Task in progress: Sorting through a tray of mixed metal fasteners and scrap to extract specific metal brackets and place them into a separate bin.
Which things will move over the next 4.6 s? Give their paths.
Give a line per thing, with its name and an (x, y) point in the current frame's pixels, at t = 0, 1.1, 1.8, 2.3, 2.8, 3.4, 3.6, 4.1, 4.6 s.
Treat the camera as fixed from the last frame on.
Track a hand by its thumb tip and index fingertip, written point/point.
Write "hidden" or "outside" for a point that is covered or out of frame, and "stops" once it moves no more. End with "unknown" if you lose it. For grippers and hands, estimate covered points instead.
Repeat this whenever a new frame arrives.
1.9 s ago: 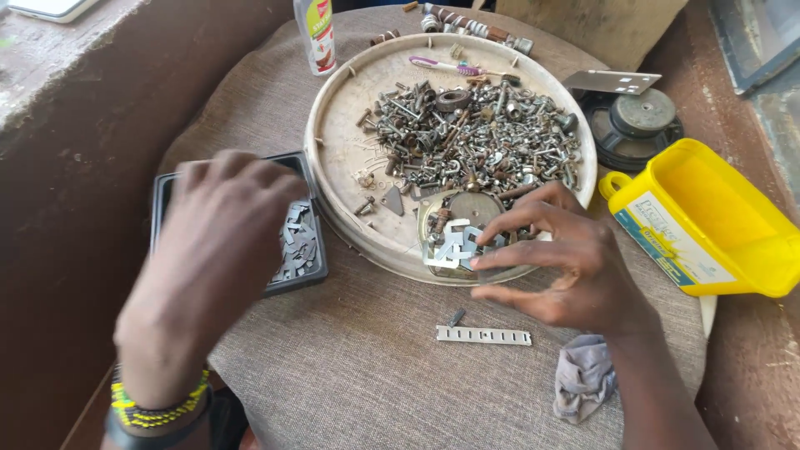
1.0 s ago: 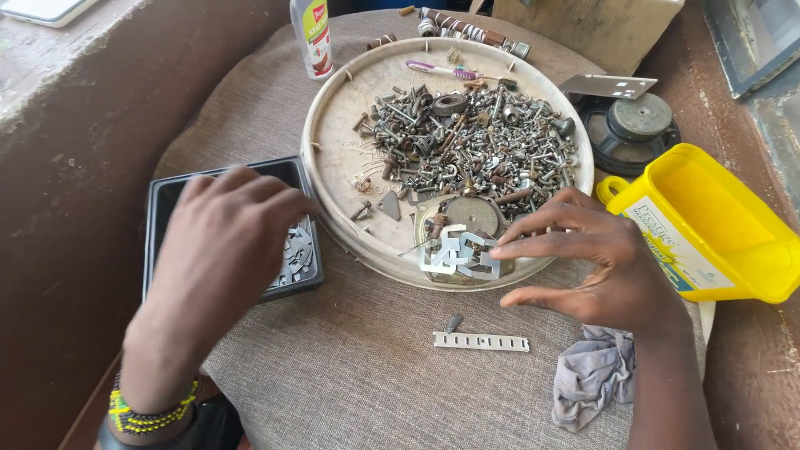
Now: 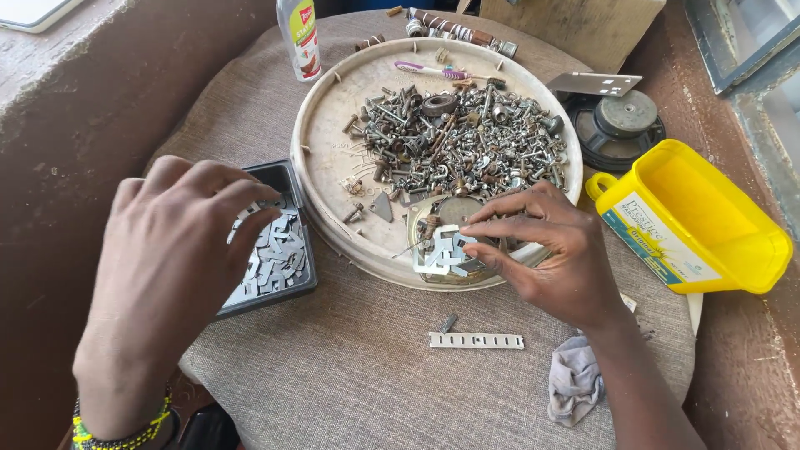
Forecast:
flat notched metal bracket: hidden hidden hidden hidden (422, 232) (289, 189) (245, 192) hidden hidden
left hand: (280, 219)/(271, 197) (447, 224)/(427, 215) (435, 211)/(427, 205) (380, 178)/(372, 175) (426, 218)/(418, 213) (278, 177)/(277, 179) (233, 181)/(231, 188) (436, 237)/(423, 229) (433, 252)/(425, 230)
right hand: (467, 249)/(466, 228) (493, 208)/(485, 208) (474, 217)/(471, 221) (477, 216)/(474, 225) stops

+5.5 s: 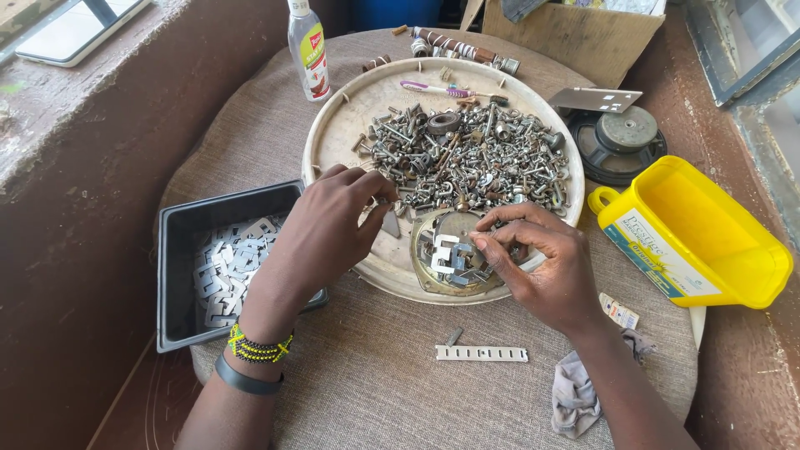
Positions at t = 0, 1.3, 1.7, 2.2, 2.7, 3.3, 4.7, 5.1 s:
flat notched metal bracket: hidden hidden (407, 270) (419, 280) (399, 293) (263, 230) hidden hidden
left hand: (387, 207)/(391, 198) (421, 255)/(417, 254) (403, 256)/(402, 263) (412, 275)/(410, 274) (397, 279)/(404, 279) (191, 245)/(254, 231) (198, 267)/(224, 200) (443, 224)/(436, 212)
right hand: (478, 235)/(481, 253) (467, 249)/(469, 239) stops

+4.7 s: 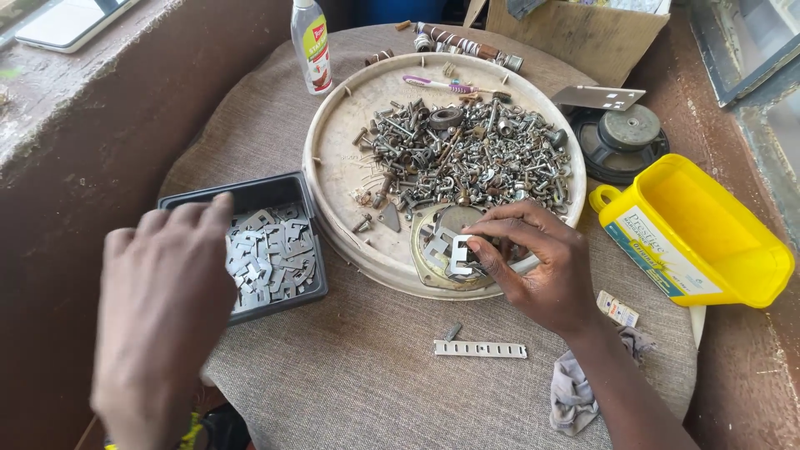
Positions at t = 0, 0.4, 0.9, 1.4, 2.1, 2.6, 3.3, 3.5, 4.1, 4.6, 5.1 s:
flat notched metal bracket: hidden hidden (440, 214) (376, 190) hidden hidden hidden hidden hidden hidden hidden
flat notched metal bracket: hidden hidden hidden hidden (433, 239) (399, 209) hidden hidden hidden hidden hidden
flat notched metal bracket: hidden hidden hidden (440, 245) (440, 245) (440, 245) (440, 245) (446, 250) (350, 189) hidden hidden
left hand: (197, 259)/(225, 192) (445, 220)/(438, 208) (439, 201)/(444, 209) (360, 189)/(380, 189) (447, 251)/(421, 240) (393, 207)/(385, 208) (447, 277)/(444, 215) (445, 271)/(446, 222) (363, 231)/(349, 188) (300, 216)/(281, 169) (463, 264)/(481, 231)
right hand: (474, 241)/(466, 230) (474, 242)/(468, 230) (475, 240)/(469, 232) (475, 241)/(470, 232) (477, 242)/(467, 233) (477, 240)/(471, 236) (475, 244)/(471, 233) (478, 240)/(471, 234) (477, 241)/(472, 234) (474, 242)/(471, 233) (491, 240)/(487, 226)

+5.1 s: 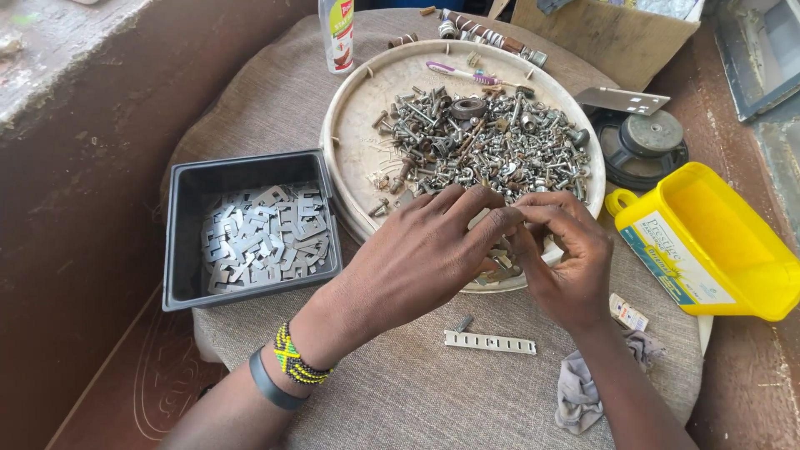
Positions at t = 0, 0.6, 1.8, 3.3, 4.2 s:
E-shaped metal bracket: hidden hidden hidden (466, 258) (264, 174)
left hand: (484, 250)/(508, 217) (459, 212)/(459, 201) (471, 265)/(461, 239) (488, 295)/(459, 243) (244, 172)/(255, 167)
right hand: (515, 228)/(509, 215) (503, 241)/(486, 237) (492, 248)/(502, 247) (502, 239)/(491, 222) (505, 237)/(499, 235)

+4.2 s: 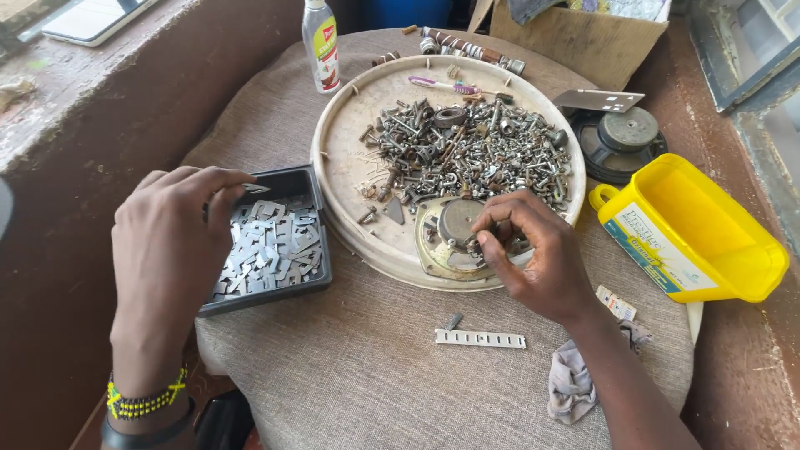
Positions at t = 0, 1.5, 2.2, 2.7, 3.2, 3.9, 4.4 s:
E-shaped metal bracket: (254, 189) (245, 212) stops
E-shaped metal bracket: hidden hidden (506, 234) (495, 236) (479, 244) hidden hidden
left hand: (237, 188)/(247, 184) (479, 253)/(474, 229) (462, 238)/(461, 225) (400, 202)/(405, 191) (479, 253)/(473, 245) (400, 238)/(429, 223) (456, 250)/(449, 245)
right hand: (483, 235)/(478, 234) (485, 230)/(480, 223) (517, 212)/(512, 201) (505, 214)/(501, 202) (493, 236)/(502, 220) (504, 245)/(497, 227) (516, 230)/(523, 230)

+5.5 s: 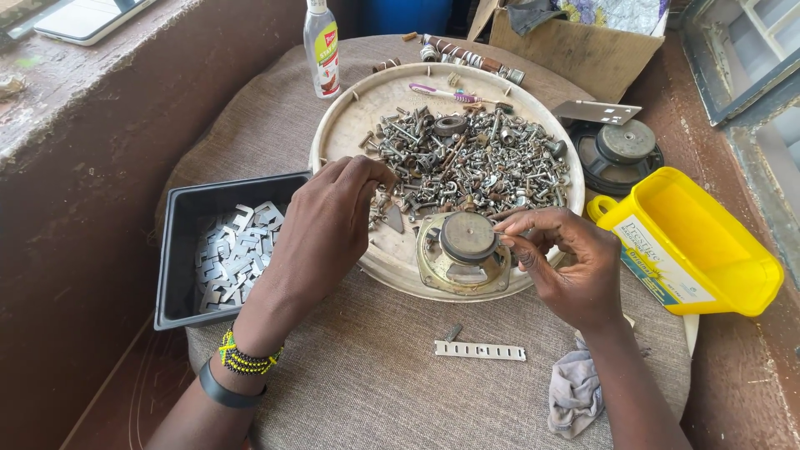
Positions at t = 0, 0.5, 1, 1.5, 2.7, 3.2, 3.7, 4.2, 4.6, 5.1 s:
small metal-framed speaker: (465, 250) (465, 250) (465, 250) (465, 250) (457, 183) (505, 193) (563, 183) (559, 191) (529, 208) (510, 223)
thin metal piece: (499, 236) (500, 238) (479, 261) hidden hidden hidden hidden hidden hidden hidden
left hand: (372, 182)/(389, 183) (368, 196)/(399, 186) (467, 267)/(463, 263) (323, 217)/(324, 173) (455, 174)/(440, 144) (505, 229)/(473, 178) (453, 269)/(501, 244) (442, 257)/(507, 250) (433, 247)/(457, 261) (423, 242)/(451, 240)
right hand: (504, 239)/(512, 232) (505, 240)/(510, 233) (481, 269)/(485, 250) (508, 241)/(509, 229) (531, 229)/(514, 199) (528, 228)/(513, 224) (605, 206)/(593, 190) (599, 205)/(586, 212) (562, 205)/(542, 208) (540, 226)/(529, 229)

